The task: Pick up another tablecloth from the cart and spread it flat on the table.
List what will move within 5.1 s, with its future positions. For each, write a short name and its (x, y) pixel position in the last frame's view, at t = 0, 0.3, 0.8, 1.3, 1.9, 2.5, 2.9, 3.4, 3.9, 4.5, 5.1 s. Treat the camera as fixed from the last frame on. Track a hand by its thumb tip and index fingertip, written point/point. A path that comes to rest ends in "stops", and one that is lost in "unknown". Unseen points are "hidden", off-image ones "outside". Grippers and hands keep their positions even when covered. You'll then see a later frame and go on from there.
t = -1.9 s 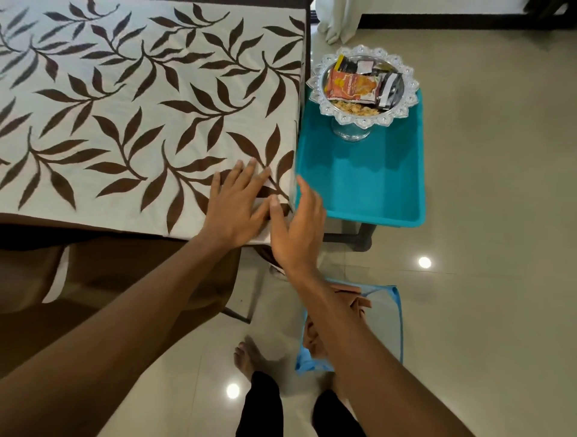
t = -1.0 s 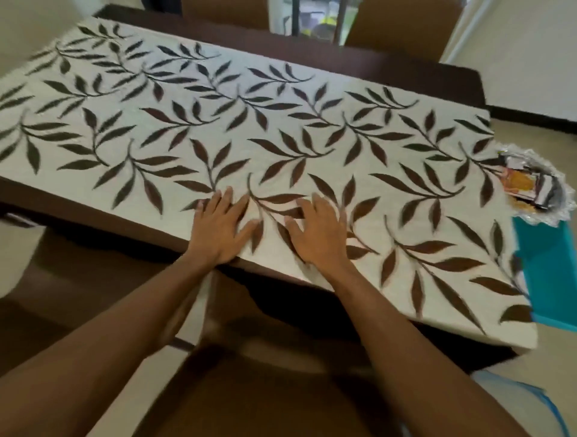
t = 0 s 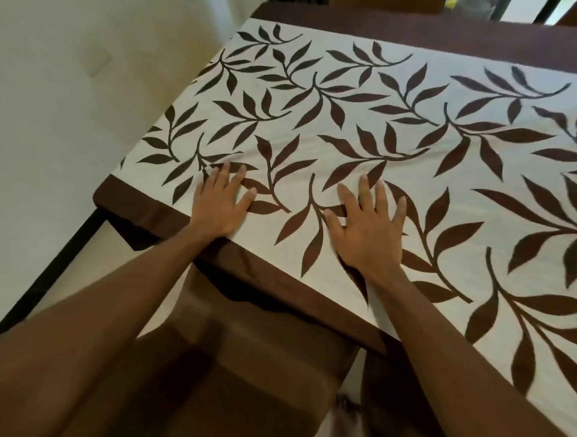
left hand: (252, 189)/(242, 166) (223, 188)/(217, 164) (152, 183)/(156, 157) (153, 165)/(160, 140) (192, 108)/(202, 88) (186, 81)/(205, 68) (224, 76)/(245, 69) (254, 30)/(268, 20) (272, 7)/(286, 7) (278, 22)/(297, 14) (262, 16)/(276, 7)
right hand: (331, 210)/(344, 185) (330, 208)/(344, 185) (190, 175)/(213, 160) (193, 137)/(218, 129) (195, 136)/(217, 123) (194, 111)/(212, 118) (248, 78)/(270, 83) (235, 54)/(255, 51) (253, 22)/(273, 22) (270, 29)/(296, 34) (247, 33)/(269, 39)

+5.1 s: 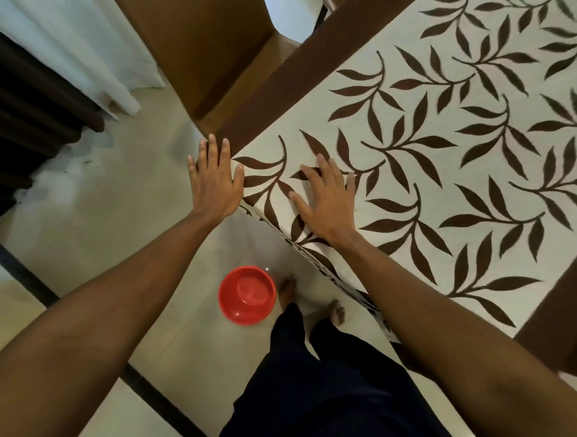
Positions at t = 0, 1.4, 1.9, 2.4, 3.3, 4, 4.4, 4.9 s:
left hand: (241, 166)/(224, 142) (467, 332)/(463, 295) (540, 302)/(531, 265) (537, 312)/(518, 281) outside outside outside outside
right hand: (294, 191)/(305, 167) (514, 298)/(521, 273) (508, 348)/(522, 318) (545, 396)/(529, 365) outside outside outside outside

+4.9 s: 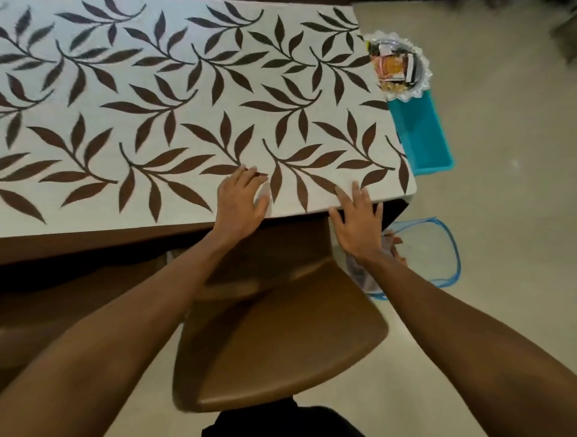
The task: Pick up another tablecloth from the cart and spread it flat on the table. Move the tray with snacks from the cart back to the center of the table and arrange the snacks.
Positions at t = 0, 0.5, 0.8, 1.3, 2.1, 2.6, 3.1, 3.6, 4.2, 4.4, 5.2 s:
ornate silver tray: (393, 66) (393, 66) (393, 66) (393, 66) (388, 71) (402, 58) (456, 15) (444, 32) (230, 102) (159, 119) (86, 79)
orange snack packet: (387, 67) (387, 67) (387, 67) (387, 67) (381, 73) (394, 60) (443, 16) (422, 32) (213, 104) (148, 117) (82, 82)
black snack packet: (408, 68) (408, 68) (408, 68) (408, 68) (405, 71) (421, 58) (483, 11) (482, 13) (271, 67) (197, 81) (126, 46)
handful of loose golden snack pieces: hidden (393, 84) (393, 84) (393, 84) (383, 99) (395, 88) (440, 52) (432, 73) (250, 139) (189, 151) (125, 123)
left hand: (265, 191)/(263, 178) (321, 178)/(306, 160) (356, 185)/(342, 173) (398, 99)/(394, 99) (367, 60)/(348, 39) (376, 48)/(364, 35) outside (392, 22)/outside (156, 123)/(139, 104) (79, 136)/(63, 115) (11, 95)/outside
right hand: (333, 208)/(340, 189) (384, 177)/(384, 161) (388, 181)/(379, 163) (413, 129)/(409, 125) (414, 72)/(424, 71) (428, 59)/(437, 63) (492, 15)/(506, 21) (485, 12)/(501, 21) (280, 66)/(307, 69) (213, 78)/(246, 82) (152, 45)/(178, 47)

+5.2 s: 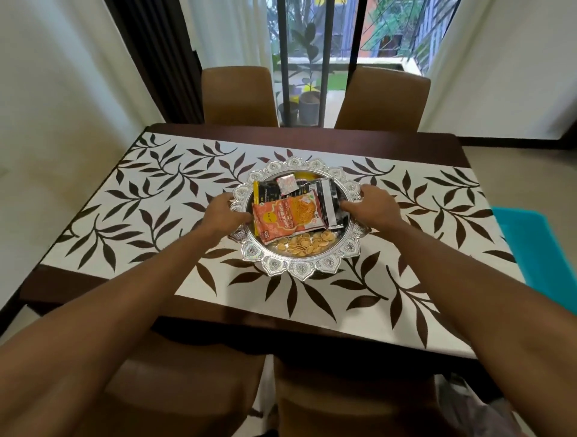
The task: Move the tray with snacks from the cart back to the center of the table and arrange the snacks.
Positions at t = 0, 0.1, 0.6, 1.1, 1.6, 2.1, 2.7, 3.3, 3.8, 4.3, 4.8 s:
ornate silver tray: (297, 218) (295, 209) (286, 177) (289, 179) (285, 175) stops
orange snack packet: (288, 215) (285, 205) (269, 165) (272, 163) (264, 155) (264, 149) (265, 144) (257, 144) stops
black snack packet: (327, 204) (323, 194) (300, 160) (303, 161) (291, 153) (279, 167) (296, 151) stops
handful of loose golden snack pieces: (304, 244) (300, 233) (286, 197) (289, 199) (285, 194) (285, 194) (279, 193) (277, 194) (281, 194) stops
left hand: (251, 220)/(245, 204) (251, 208)/(247, 194) (251, 167)/(249, 161) (251, 157)/(247, 154) (265, 171)/(257, 157) (268, 180)/(261, 159) (258, 176)/(265, 166) (281, 195)/(284, 182) (280, 194)/(278, 200) (283, 192)/(276, 199) (283, 187)/(271, 198)
right hand: (338, 201)/(355, 205) (336, 195)/(352, 199) (322, 167)/(330, 168) (324, 170)/(336, 169) (288, 174)/(290, 153) (288, 174)/(285, 158) (293, 179)/(296, 180) (281, 190)/(280, 192) (283, 190)/(287, 191) (282, 190)/(291, 199) (286, 185)/(297, 199)

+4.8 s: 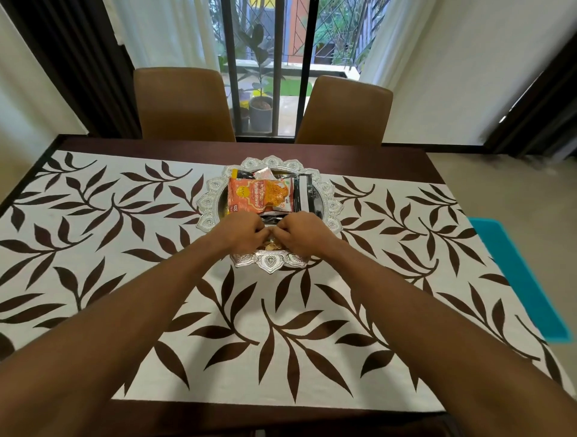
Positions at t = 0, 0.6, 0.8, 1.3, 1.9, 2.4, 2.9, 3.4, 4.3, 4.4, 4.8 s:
handful of loose golden snack pieces: (270, 238) (264, 231) (268, 228) (246, 229) (221, 231) (227, 234) (234, 236) (240, 239) hidden hidden hidden
left hand: (267, 227)/(254, 244) (258, 194)/(254, 203) (270, 203)/(265, 208) (241, 196)/(265, 207) (228, 214)/(219, 215) (217, 218)/(208, 222) (226, 222)/(219, 228) (242, 213)/(251, 213) (237, 212)/(230, 212) (243, 213)/(232, 211) (239, 204)/(231, 209)
right hand: (272, 226)/(286, 241) (281, 179)/(290, 203) (259, 164)/(267, 194) (229, 185)/(246, 209) (264, 214)/(278, 223) (255, 242)/(260, 252) (247, 232)/(269, 243) (213, 188)/(234, 213) (280, 213)/(293, 231) (278, 233)/(289, 243) (281, 246)/(287, 252)

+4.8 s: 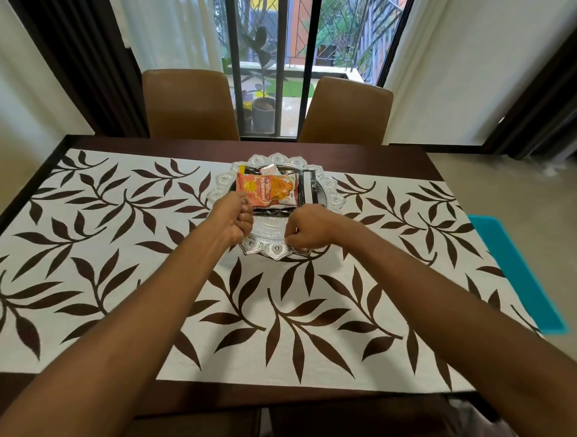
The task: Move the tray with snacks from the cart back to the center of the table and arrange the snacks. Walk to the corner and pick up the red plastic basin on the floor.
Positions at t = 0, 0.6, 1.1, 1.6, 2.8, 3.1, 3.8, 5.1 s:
left hand: (248, 197)/(241, 201) (243, 211)/(234, 221) (256, 234)/(255, 233) (260, 254)/(252, 264) (269, 216)/(250, 233) (211, 293)/(191, 311) outside outside
right hand: (288, 237)/(293, 242) (270, 214)/(266, 206) (247, 238)/(239, 230) (287, 230)/(280, 223) (283, 237)/(283, 238) (277, 266)/(279, 267) outside outside

